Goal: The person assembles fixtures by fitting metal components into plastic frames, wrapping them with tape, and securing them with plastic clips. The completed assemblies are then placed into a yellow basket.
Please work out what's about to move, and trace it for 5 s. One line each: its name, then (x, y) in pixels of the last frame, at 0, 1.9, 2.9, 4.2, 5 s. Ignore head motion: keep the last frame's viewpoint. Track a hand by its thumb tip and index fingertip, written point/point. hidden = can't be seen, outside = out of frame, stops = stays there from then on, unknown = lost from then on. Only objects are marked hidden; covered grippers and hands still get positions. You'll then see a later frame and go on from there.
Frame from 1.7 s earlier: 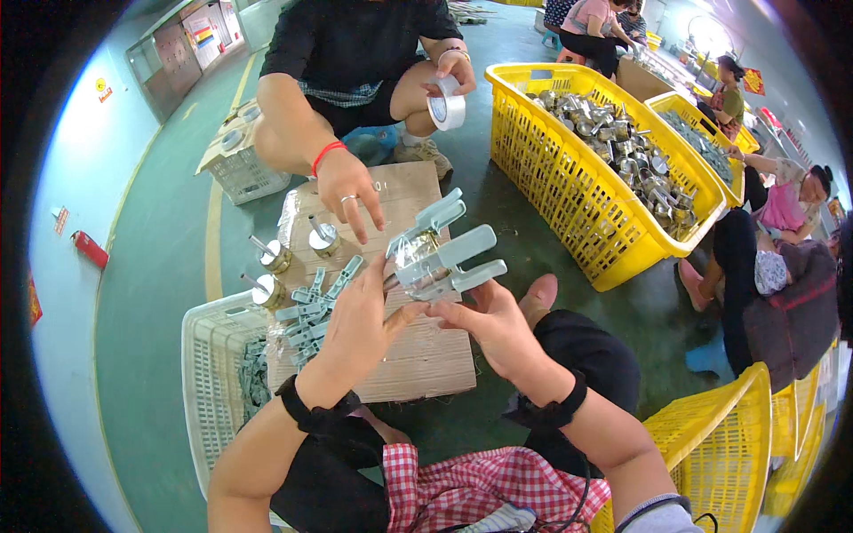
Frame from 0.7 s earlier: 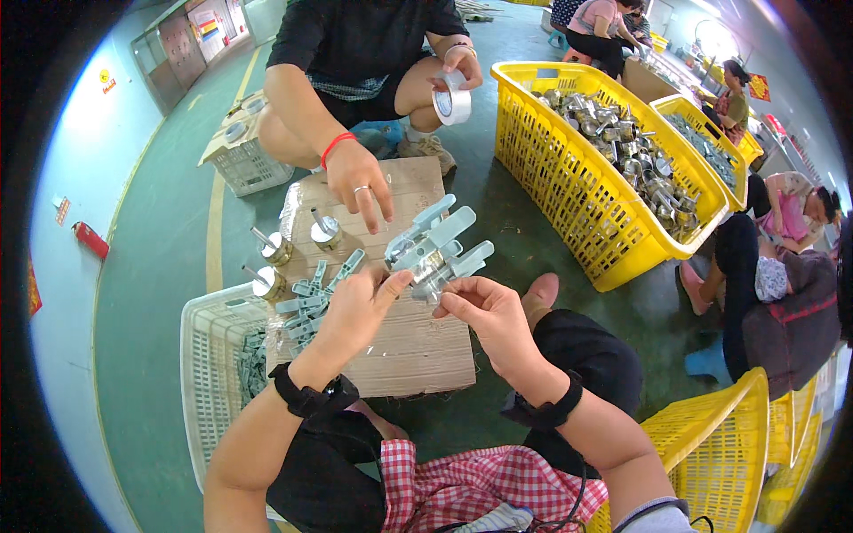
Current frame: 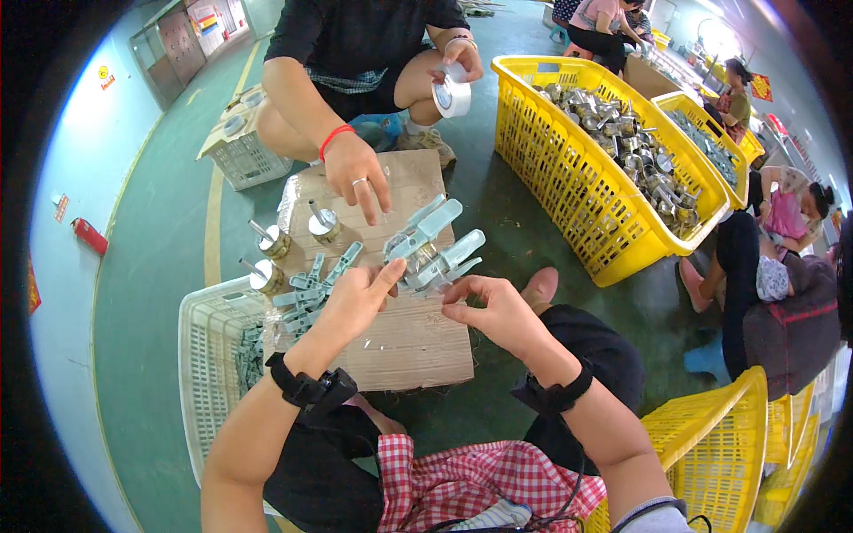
metal fixture with taped pale blue clips: (426, 253) (417, 242) (324, 173) (305, 168) (389, 226)
left hand: (401, 259)/(387, 297) (356, 231)/(379, 290) (315, 206)/(314, 238) (262, 197)/(287, 236) (313, 224)/(350, 288)
right hand: (446, 310)/(447, 290) (440, 298)/(444, 296) (435, 312)/(425, 294) (426, 289)/(430, 289) (441, 274)/(445, 278)

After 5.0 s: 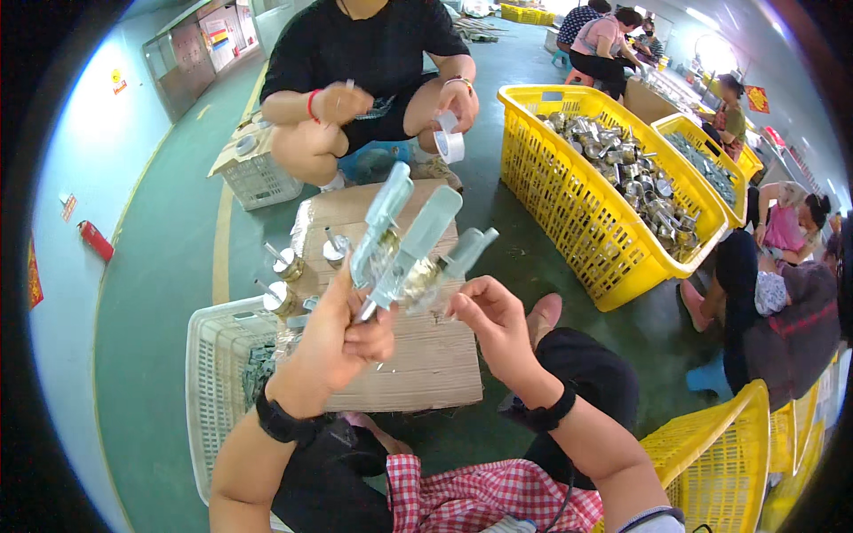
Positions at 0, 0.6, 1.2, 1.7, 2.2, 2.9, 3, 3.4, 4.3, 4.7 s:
metal fixture with taped pale blue clips: (411, 256) (439, 262) (410, 256) (379, 226) (400, 243) (416, 273) (429, 282) (429, 299) (455, 305) (528, 289)
left hand: (338, 251)/(374, 312) (399, 283)/(421, 315) (415, 284)/(404, 287) (384, 255)/(374, 259) (391, 271)/(387, 288) (369, 259)/(405, 323) (371, 262)/(409, 328) (385, 287)/(421, 303) (452, 293)/(452, 300) (523, 287)/(508, 300)
right hand: (457, 301)/(460, 305) (455, 304)/(463, 308) (448, 320)/(441, 292) (449, 328)/(440, 307) (438, 326)/(434, 333) (445, 313)/(443, 316) (448, 315)/(436, 305) (430, 347)/(439, 289) (457, 343)/(464, 319) (531, 343)/(530, 349)

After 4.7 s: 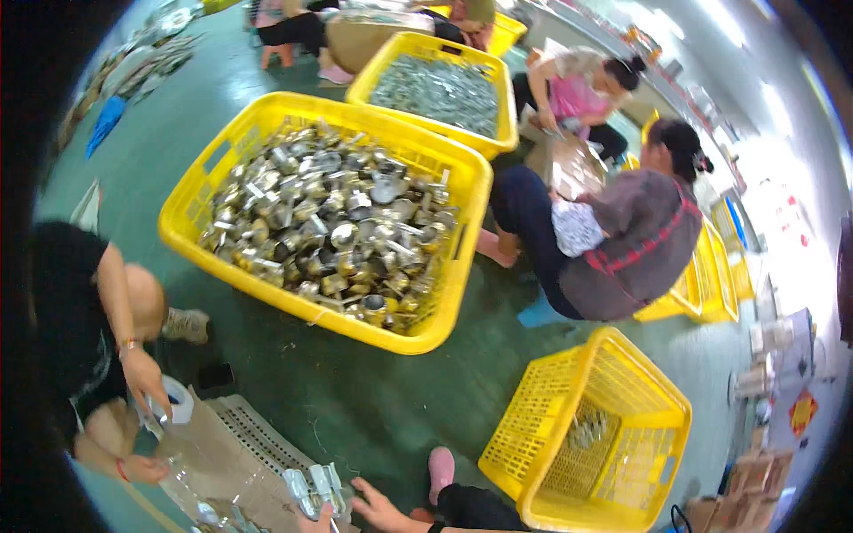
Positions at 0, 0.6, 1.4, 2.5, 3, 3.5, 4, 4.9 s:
metal fixture with taped pale blue clips: (316, 490) (359, 317) hidden hidden hidden hidden hidden hidden
metal fixture with taped pale blue clips: hidden hidden hidden (617, 251) (606, 271) (648, 257) (665, 246) (668, 245)
nearly empty yellow plastic basket: (589, 433) (616, 434) (626, 430) (688, 304) stops
left hand: (313, 511)/(312, 503) (375, 361)/(360, 330) (452, 275)/(452, 290) (573, 215)/(557, 213) (665, 311)/(668, 314) (656, 266)/(653, 265) (665, 256)/(661, 250) (667, 259)/(664, 248)
right hand: (351, 499)/(355, 483) (577, 478)/(565, 487) (581, 490)/(565, 494) (634, 269)/(630, 272) (607, 273)/(605, 277) (651, 265)/(645, 270) (664, 263)/(657, 265) (666, 263)/(658, 264)

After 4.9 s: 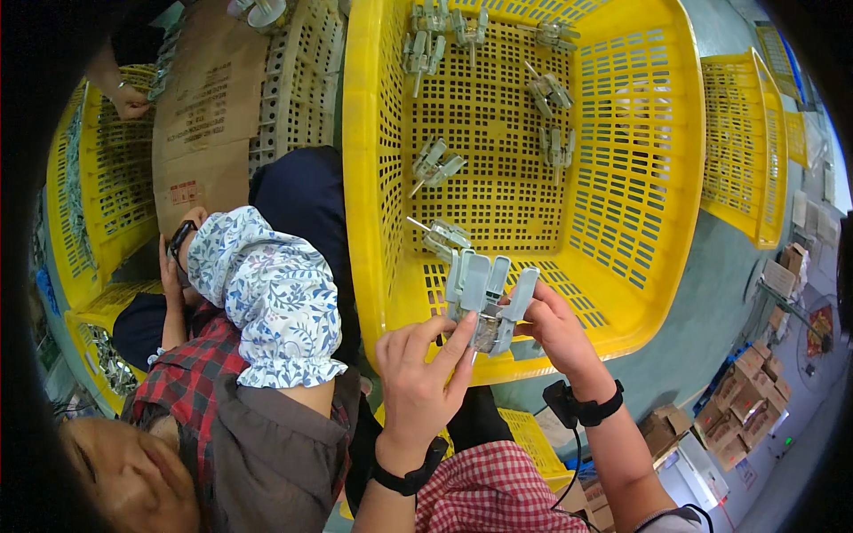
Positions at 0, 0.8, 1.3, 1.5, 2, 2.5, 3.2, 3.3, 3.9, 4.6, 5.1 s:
metal fixture with taped pale blue clips: (486, 304) (481, 306) (480, 312) (478, 319) (481, 313) (482, 310) (500, 317) (505, 320) (515, 336) (542, 340) (557, 349)
left hand: (463, 356)/(466, 317) (457, 355)/(469, 325) (459, 360)/(455, 327) (459, 370)/(456, 342) (478, 410)/(488, 389) (485, 402)/(482, 385) (491, 404)/(486, 386) (487, 402)/(488, 385) (508, 389)/(488, 349) (509, 379)/(500, 344) (508, 395)/(495, 362)
right hand: (525, 298)/(504, 283) (520, 298)/(502, 284) (522, 304)/(503, 296) (520, 306)/(500, 302) (524, 305)/(502, 296) (526, 307)/(505, 295) (536, 311)/(517, 304) (538, 314)/(518, 307) (544, 316)/(523, 320) (557, 328)/(545, 336) (570, 332)/(554, 340)

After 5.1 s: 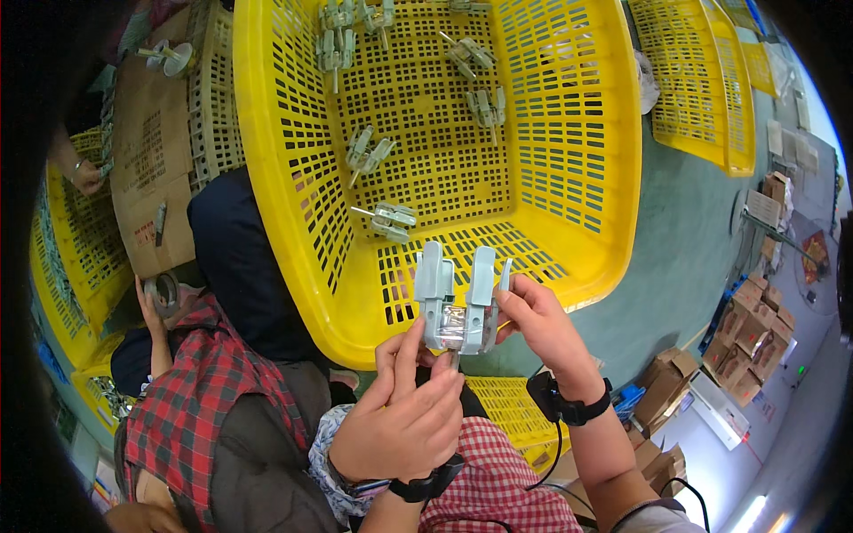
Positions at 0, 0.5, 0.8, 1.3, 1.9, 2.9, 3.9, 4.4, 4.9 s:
metal fixture with taped pale blue clips: (460, 306) (451, 299) (452, 293) (468, 241) (439, 188) hidden hidden hidden hidden
nearly empty yellow plastic basket: (504, 417) (504, 417) (504, 417) (504, 417) (504, 417) (412, 498) (397, 460) stops
orange plastic stool: hidden hidden hidden hidden (343, 484) (343, 484) (343, 484) (359, 468) hidden
left hand: (442, 362)/(422, 330) (444, 389)/(448, 357) (444, 391)/(449, 358) (427, 363)/(402, 337) outside/(462, 526) (369, 530)/(377, 521) outside/(322, 532) (359, 462)/(353, 455) (298, 419)/(293, 408)
right hand: (498, 288)/(488, 299) (492, 290)/(484, 304) (493, 286)/(484, 300) (499, 242)/(492, 254) (451, 322)/(447, 327) (310, 458)/(312, 440) outside (251, 503)/(253, 499) (252, 512)/(247, 506)

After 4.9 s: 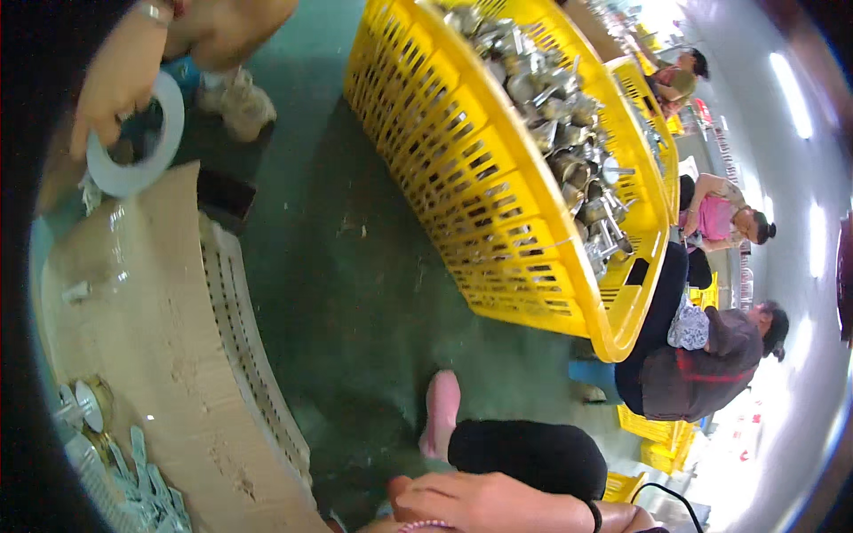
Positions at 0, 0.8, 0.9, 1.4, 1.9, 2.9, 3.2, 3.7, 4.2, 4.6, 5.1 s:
left hand: (430, 437)/(422, 420) (373, 529)/(364, 502) outside/(381, 526) unknown
right hand: outside/(413, 505) outside outside outside/(348, 503) (551, 278)/(549, 261) (550, 274)/(562, 264) (553, 280)/(567, 268) (439, 364)/(454, 304) (317, 485)/(306, 472) (304, 478)/(295, 468) (369, 441)/(377, 418)

